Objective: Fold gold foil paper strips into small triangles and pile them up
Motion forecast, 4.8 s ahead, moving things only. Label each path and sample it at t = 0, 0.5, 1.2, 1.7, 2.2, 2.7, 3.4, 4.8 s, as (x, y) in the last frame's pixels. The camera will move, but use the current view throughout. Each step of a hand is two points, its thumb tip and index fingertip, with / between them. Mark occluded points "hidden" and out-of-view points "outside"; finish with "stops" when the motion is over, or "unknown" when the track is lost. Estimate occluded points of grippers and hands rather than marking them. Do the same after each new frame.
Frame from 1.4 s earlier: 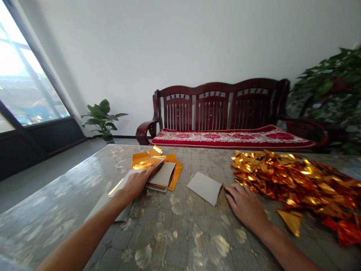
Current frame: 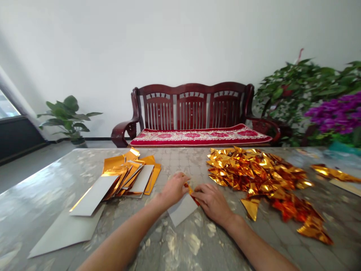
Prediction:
gold foil sheet with white back: (183, 205) (186, 202) (187, 186) stops
left hand: (186, 189)/(190, 183) (184, 185)/(185, 186) (181, 197)/(182, 199) (179, 191)/(176, 198) (178, 191)/(174, 196) (180, 192)/(175, 195) (181, 193)/(181, 194) (179, 196)/(178, 193)
right hand: (196, 197)/(190, 195) (201, 190)/(197, 190) (196, 195)/(196, 198) (197, 193)/(196, 195) (199, 190)/(196, 188) (198, 191)/(196, 188) (199, 192)/(195, 188) (198, 190)/(198, 193)

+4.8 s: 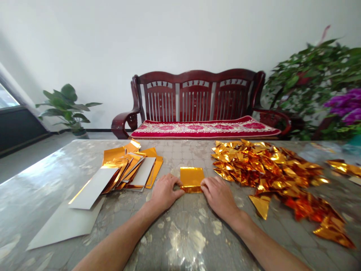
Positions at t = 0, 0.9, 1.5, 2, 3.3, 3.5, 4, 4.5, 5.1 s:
left hand: (182, 190)/(181, 187) (184, 190)/(180, 192) (185, 186)/(185, 186) (183, 184)/(185, 187) (180, 177)/(181, 180) (181, 177)/(181, 180) (182, 182)/(183, 184) (185, 190)/(186, 180) (189, 189)/(194, 190)
right hand: (203, 185)/(202, 188) (202, 185)/(204, 190) (202, 188)/(198, 187) (201, 187)/(196, 179) (206, 182)/(205, 175) (206, 182)/(205, 176) (207, 184)/(204, 181) (201, 187)/(198, 189) (197, 191)/(196, 193)

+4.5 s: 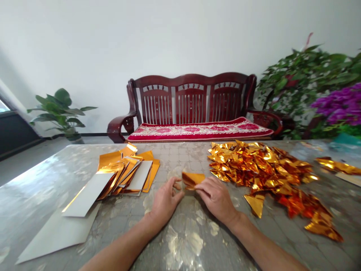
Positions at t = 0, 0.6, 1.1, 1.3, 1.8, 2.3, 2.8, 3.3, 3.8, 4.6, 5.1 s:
gold foil sheet with white back: (192, 181) (191, 179) (198, 177) (198, 177) (198, 177) (198, 178) (190, 176) (189, 179) stops
left hand: (182, 192)/(183, 182) (186, 192)/(191, 191) (185, 191)/(191, 189) (186, 190)/(192, 189) (194, 192)/(186, 180) (190, 191)/(184, 183) (179, 184)/(174, 178) (172, 186)/(173, 180) (174, 187)/(175, 181) (185, 197)/(191, 190) (184, 200)/(193, 190)
right hand: (197, 189)/(195, 190) (194, 193)/(193, 194) (193, 190)/(193, 193) (194, 190)/(193, 193) (194, 191)/(194, 192) (194, 190)/(195, 188) (194, 191)/(194, 191) (195, 187)/(195, 191) (197, 186)/(199, 188) (198, 187)/(200, 187) (204, 185)/(195, 186)

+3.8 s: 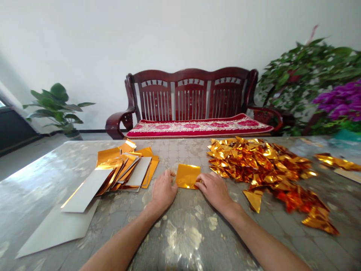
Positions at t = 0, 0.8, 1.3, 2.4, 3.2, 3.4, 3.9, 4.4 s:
gold foil sheet with white back: (188, 176) (188, 175) (189, 176) (188, 177) (181, 182) (183, 187) (186, 204) (188, 201)
left hand: (173, 183)/(174, 177) (184, 193)/(190, 186) (183, 196)/(192, 186) (180, 196)/(184, 189) (184, 205)/(186, 205) (189, 207)/(191, 209) (187, 190)/(186, 181) (184, 183)/(182, 183)
right hand: (196, 182)/(198, 184) (197, 183)/(199, 183) (203, 181)/(194, 182) (204, 182)/(200, 184) (205, 184)/(206, 177) (199, 185)/(200, 180) (192, 192)/(191, 186) (194, 191)/(195, 189)

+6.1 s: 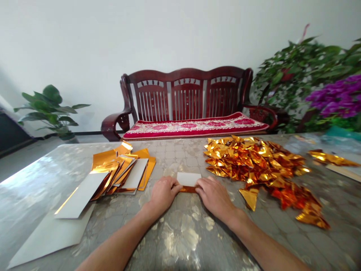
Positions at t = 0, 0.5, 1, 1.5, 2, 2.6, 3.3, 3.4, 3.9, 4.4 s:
gold foil sheet with white back: (188, 182) (188, 182) (188, 182) (188, 182) (188, 182) (192, 184) (189, 191) (189, 192) (188, 194) (184, 193)
left hand: (180, 185)/(177, 191) (180, 184)/(175, 189) (180, 184)/(174, 188) (181, 187)/(183, 186) (180, 200)/(186, 192) (180, 192)/(181, 184) (185, 190)/(185, 181) (184, 191)/(184, 187) (183, 196)/(183, 195) (175, 189)/(179, 179)
right hand: (197, 189)/(198, 190) (198, 188)/(197, 188) (198, 188)/(197, 186) (196, 188)/(194, 188) (196, 194)/(192, 195) (199, 202)/(198, 207) (196, 191)/(186, 189) (194, 193)/(186, 191) (194, 194)/(189, 194) (195, 191)/(187, 188)

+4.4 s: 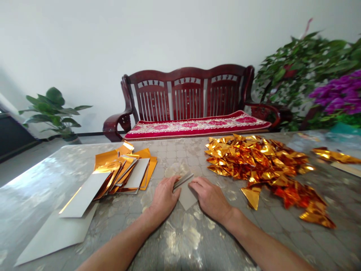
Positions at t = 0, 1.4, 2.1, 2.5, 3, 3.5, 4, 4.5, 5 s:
gold foil sheet with white back: (186, 192) (189, 193) (189, 189) (189, 186) (188, 185) (186, 185) (187, 184) (187, 185) (190, 183)
left hand: (177, 188)/(180, 178) (191, 205)/(193, 195) (184, 200)/(185, 195) (184, 189)/(182, 194) (182, 185)/(178, 189) (177, 183)/(177, 187) (174, 181)/(174, 186) (176, 182)/(174, 182) (193, 198)/(197, 188)
right hand: (196, 190)/(188, 187) (195, 187)/(191, 187) (200, 191)/(200, 193) (197, 184)/(199, 188) (197, 181)/(199, 186) stops

